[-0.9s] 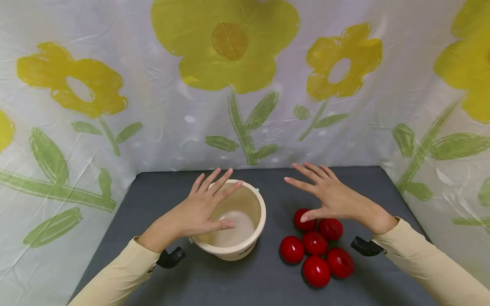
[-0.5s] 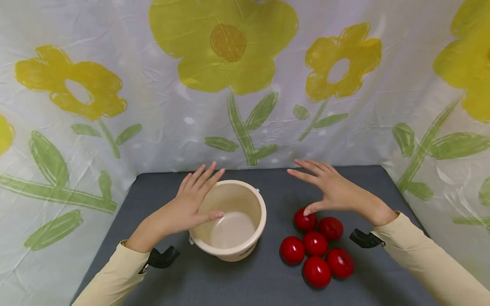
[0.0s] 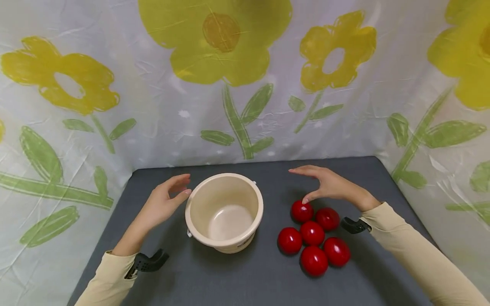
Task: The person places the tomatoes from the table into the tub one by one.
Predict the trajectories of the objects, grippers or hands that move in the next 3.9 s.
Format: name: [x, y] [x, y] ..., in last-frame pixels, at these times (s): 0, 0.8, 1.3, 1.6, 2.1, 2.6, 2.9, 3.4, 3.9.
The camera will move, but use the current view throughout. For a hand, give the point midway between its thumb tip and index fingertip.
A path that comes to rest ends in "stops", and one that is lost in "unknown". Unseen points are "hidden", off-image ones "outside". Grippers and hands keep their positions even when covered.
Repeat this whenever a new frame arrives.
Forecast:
red tomato: [302, 212] [302, 212] [301, 211] [301, 210] [292, 187] [269, 178] [249, 179] [226, 188] [213, 196]
left hand: [187, 182] [189, 196] stops
right hand: [292, 187] [292, 206] [291, 209] [291, 207] [282, 185] [260, 174] [241, 175] [218, 185] [204, 192]

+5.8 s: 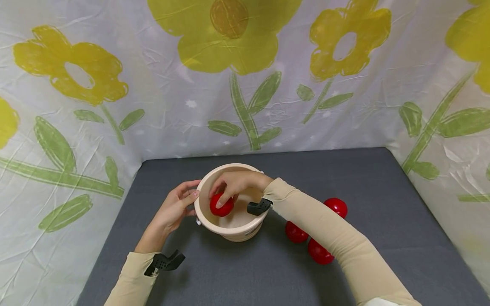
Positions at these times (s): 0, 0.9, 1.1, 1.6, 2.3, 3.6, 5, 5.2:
red tomato: [221, 204] [233, 209] stops
red tomato: [336, 208] [336, 208] [336, 208] [336, 208] [336, 208] [337, 205] [280, 166] [269, 162]
right hand: [209, 201] [211, 198] [214, 193] [247, 177] [309, 189] [327, 200] [271, 157] [256, 154]

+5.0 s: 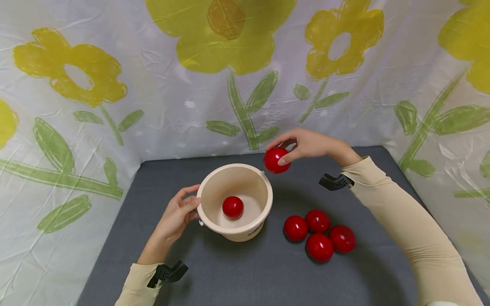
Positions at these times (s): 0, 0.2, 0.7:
red tomato: [276, 160] [265, 156] [237, 156]
right hand: [268, 156] [254, 153] [224, 150]

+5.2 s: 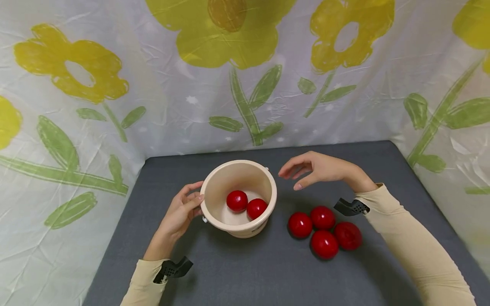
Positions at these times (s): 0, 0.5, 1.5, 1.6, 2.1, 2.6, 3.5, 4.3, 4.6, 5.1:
red tomato: [299, 225] [299, 225] [300, 225] [300, 226] [299, 225] [301, 201] [267, 176] [231, 180] [225, 185] [223, 192]
right hand: [282, 181] [292, 209] [292, 221] [292, 221] [292, 223] [294, 199] [260, 172] [224, 176] [217, 182] [215, 192]

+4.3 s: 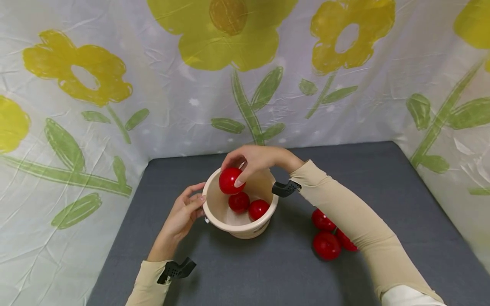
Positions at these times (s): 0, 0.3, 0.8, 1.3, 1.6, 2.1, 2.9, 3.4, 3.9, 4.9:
red tomato: [232, 181] [227, 186] [225, 193] [226, 200] [227, 203] [228, 205] [231, 216] stops
right hand: [225, 177] [219, 182] [217, 193] [218, 199] [218, 201] [219, 202] [219, 201] [225, 190] [253, 174] [305, 199]

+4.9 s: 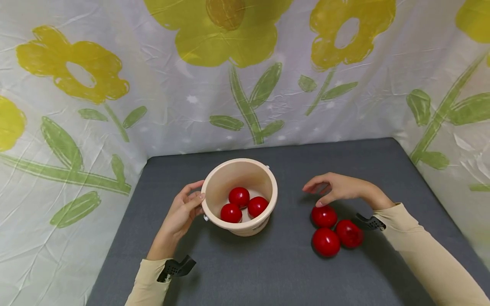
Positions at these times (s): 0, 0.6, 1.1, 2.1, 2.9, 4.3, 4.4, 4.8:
red tomato: [324, 217] [323, 216] [323, 215] [317, 188] [297, 163] [237, 158] [234, 159] [226, 162]
right hand: [305, 197] [312, 210] [314, 214] [308, 186] [289, 159] [227, 155] [224, 155] [217, 159]

